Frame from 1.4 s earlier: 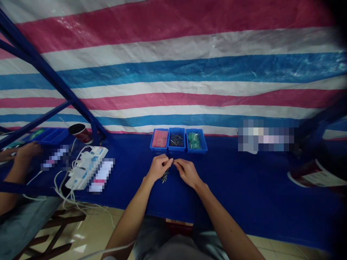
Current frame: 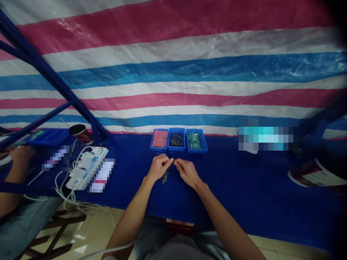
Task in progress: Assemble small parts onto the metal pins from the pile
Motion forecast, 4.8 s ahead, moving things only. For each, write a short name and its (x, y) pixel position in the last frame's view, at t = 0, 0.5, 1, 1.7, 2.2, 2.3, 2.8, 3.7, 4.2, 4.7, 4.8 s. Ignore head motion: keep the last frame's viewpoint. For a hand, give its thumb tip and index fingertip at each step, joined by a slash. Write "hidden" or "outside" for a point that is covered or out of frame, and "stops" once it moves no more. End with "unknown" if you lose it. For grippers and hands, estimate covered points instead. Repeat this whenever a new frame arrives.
left hand: (172, 159)/(166, 167) (173, 159)/(165, 168) (173, 160)/(170, 165) (173, 160)/(169, 165) (172, 159)/(165, 167) (172, 159)/(165, 167) (173, 160)/(166, 167) (173, 159)/(169, 166) (172, 159)/(165, 167) (173, 160)/(171, 163) (173, 160)/(171, 163)

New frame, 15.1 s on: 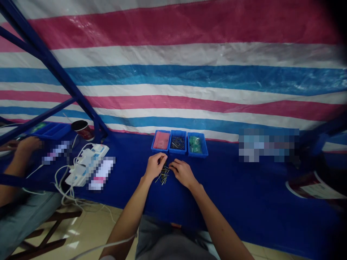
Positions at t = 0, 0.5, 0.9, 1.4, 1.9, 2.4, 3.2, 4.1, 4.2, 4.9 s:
thin metal pin: (167, 168) (167, 168) (168, 167) (173, 161) stops
left hand: (167, 157)/(167, 159) (168, 158)/(168, 160) (168, 158)/(169, 160) (172, 162)/(174, 161) (171, 161)/(172, 160) (173, 162)/(173, 162) stops
right hand: (170, 167)/(168, 167) (170, 168)/(170, 170) (171, 167)/(171, 169) (176, 162)/(173, 163) (175, 162)/(172, 161) (174, 163)/(170, 161) (175, 162)/(172, 162) (174, 163)/(172, 165) (174, 163)/(173, 167) (176, 161)/(175, 165)

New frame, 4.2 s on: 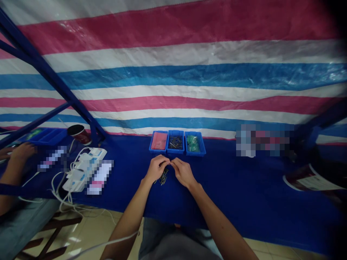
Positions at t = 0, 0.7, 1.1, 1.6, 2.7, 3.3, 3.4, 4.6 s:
right hand: (172, 163)/(171, 167) (174, 161)/(173, 165) (174, 161)/(171, 164) (174, 161)/(173, 166) (175, 160)/(173, 164) (176, 159)/(174, 162) stops

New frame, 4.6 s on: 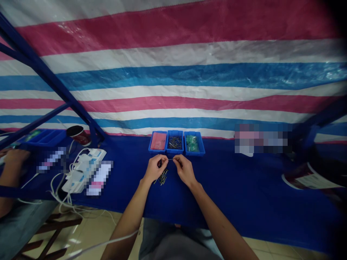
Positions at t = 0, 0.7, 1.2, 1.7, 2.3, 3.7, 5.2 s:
left hand: (167, 161)/(168, 162) (169, 162)/(170, 163) (169, 161)/(170, 162) (168, 161)/(169, 162) (169, 160)/(169, 162) (168, 160)/(169, 162) (161, 155)/(163, 156)
right hand: (175, 160)/(173, 160) (173, 161)/(170, 162) (173, 160)/(171, 162) (173, 161)/(171, 163) (173, 161)/(171, 162) (175, 159)/(173, 163) (167, 172)/(168, 170)

